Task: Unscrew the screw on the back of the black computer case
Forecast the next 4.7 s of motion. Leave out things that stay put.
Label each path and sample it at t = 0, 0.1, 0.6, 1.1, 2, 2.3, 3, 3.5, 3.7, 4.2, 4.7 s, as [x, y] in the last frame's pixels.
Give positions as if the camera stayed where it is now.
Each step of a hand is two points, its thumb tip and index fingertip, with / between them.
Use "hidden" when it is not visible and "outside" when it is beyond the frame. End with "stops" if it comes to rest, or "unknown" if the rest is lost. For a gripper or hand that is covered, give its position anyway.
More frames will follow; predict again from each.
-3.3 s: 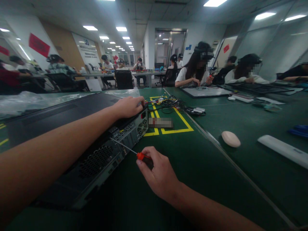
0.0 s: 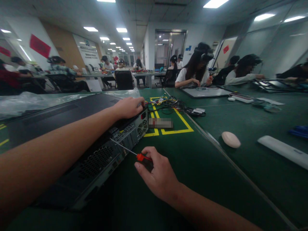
left hand: [140, 107]/[142, 106] [140, 107]/[142, 107] [141, 107]/[142, 107] [140, 107]/[142, 106] [140, 107]/[142, 106] [140, 107]/[142, 107] [140, 107]/[142, 106] [145, 107]/[146, 103] [146, 111]/[146, 106] [146, 112]/[149, 105] [145, 112]/[149, 107]
right hand: [137, 164]/[138, 156] [138, 162]/[139, 159] [138, 161]/[139, 159] [138, 161]/[139, 158] [139, 161]/[139, 159] [139, 161]/[140, 159] [138, 160]/[139, 158] [139, 163]/[139, 160] [140, 163]/[139, 160] [142, 164]/[142, 156] [142, 160]/[141, 158]

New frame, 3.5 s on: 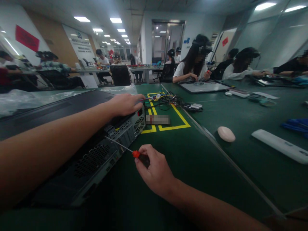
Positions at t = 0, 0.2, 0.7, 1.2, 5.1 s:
orange and black screwdriver: [135, 153] [135, 154] [137, 155] [137, 153] [139, 146]
right hand: [137, 160]/[137, 156] [137, 159]/[136, 157] [139, 160]/[139, 153] [139, 157]/[138, 154] [145, 151]/[142, 147]

